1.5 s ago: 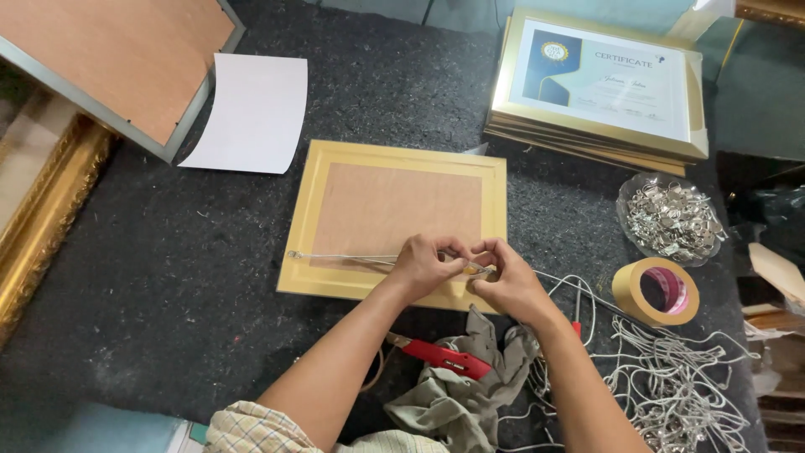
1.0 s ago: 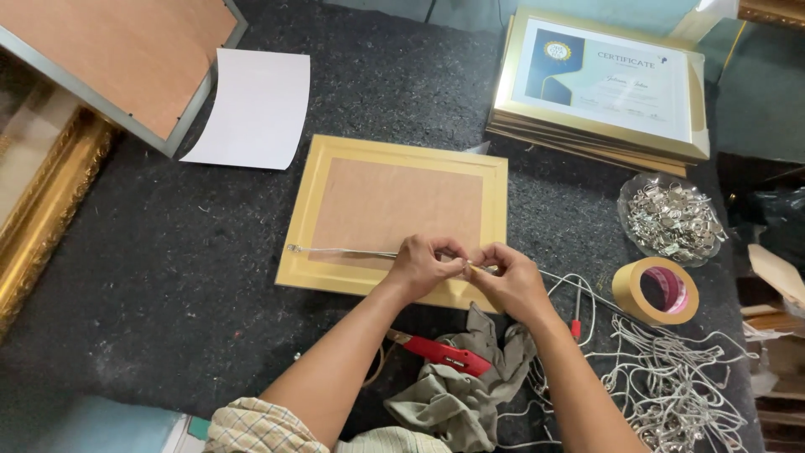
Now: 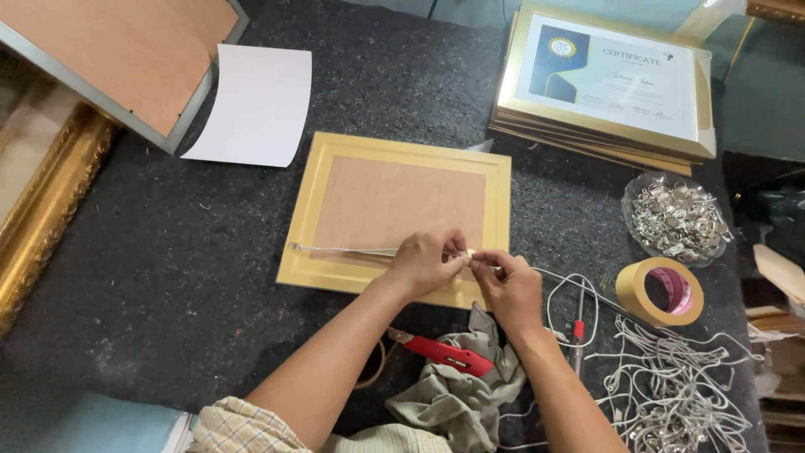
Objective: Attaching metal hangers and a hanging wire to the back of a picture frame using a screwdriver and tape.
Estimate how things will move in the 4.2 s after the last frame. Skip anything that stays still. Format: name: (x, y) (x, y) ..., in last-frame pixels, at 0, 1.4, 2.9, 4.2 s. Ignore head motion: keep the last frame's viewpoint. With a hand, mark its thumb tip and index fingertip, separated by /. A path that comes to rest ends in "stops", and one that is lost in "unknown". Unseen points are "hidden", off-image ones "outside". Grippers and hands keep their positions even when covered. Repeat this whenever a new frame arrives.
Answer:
right hand: (474, 267)/(477, 258) (472, 270)/(482, 267) (469, 277)/(470, 279) (470, 260)/(480, 274)

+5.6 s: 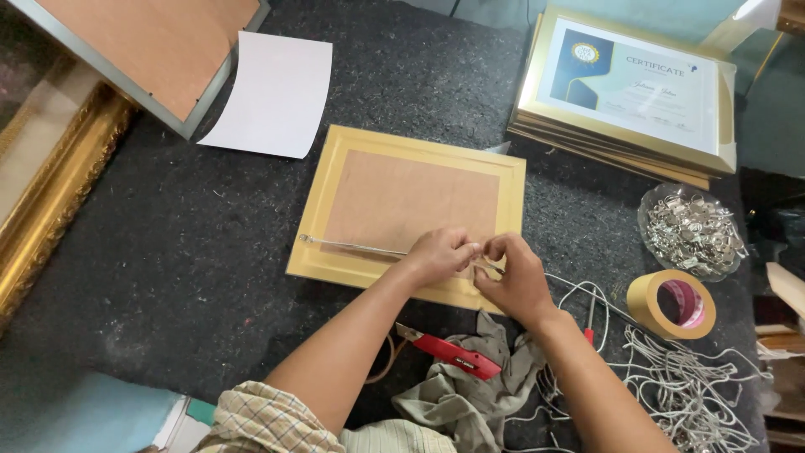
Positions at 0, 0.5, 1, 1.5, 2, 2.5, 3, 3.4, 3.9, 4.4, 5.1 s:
left hand: (476, 246)/(471, 260) (473, 251)/(473, 249) (475, 251)/(472, 241) (472, 254)/(471, 239) (472, 254)/(468, 242) (467, 263)/(473, 258) (472, 271)/(473, 265) (474, 270)/(469, 256) (474, 255)/(472, 263) (470, 263)/(468, 265) (474, 252)/(460, 271)
right hand: (478, 270)/(491, 258) (485, 274)/(475, 247) (471, 279)/(466, 248) (472, 276)/(474, 245) (482, 273)/(478, 248) (482, 272)/(486, 260) (482, 277)/(491, 267) (481, 273)/(492, 264) (476, 264)/(476, 263) (481, 274)/(486, 276) (481, 268)/(486, 272)

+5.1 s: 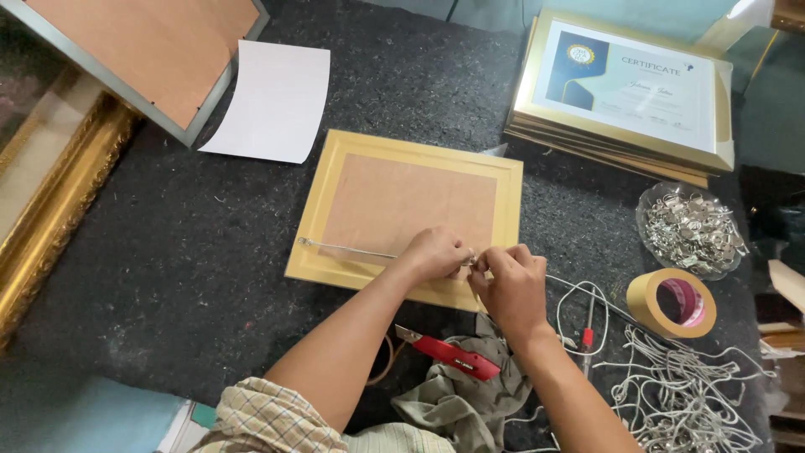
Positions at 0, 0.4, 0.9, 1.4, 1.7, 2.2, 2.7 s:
left hand: (473, 253)/(460, 272) (472, 255)/(461, 269) (472, 251)/(463, 268) (473, 251)/(468, 263) (469, 254)/(467, 262) (468, 283)/(461, 275) (321, 289)/(318, 258)
right hand: (480, 268)/(485, 273) (480, 268)/(484, 275) (483, 267)/(490, 270) (482, 273)/(490, 267) (480, 272)/(482, 264) (476, 276)/(478, 281) (497, 308)/(512, 285)

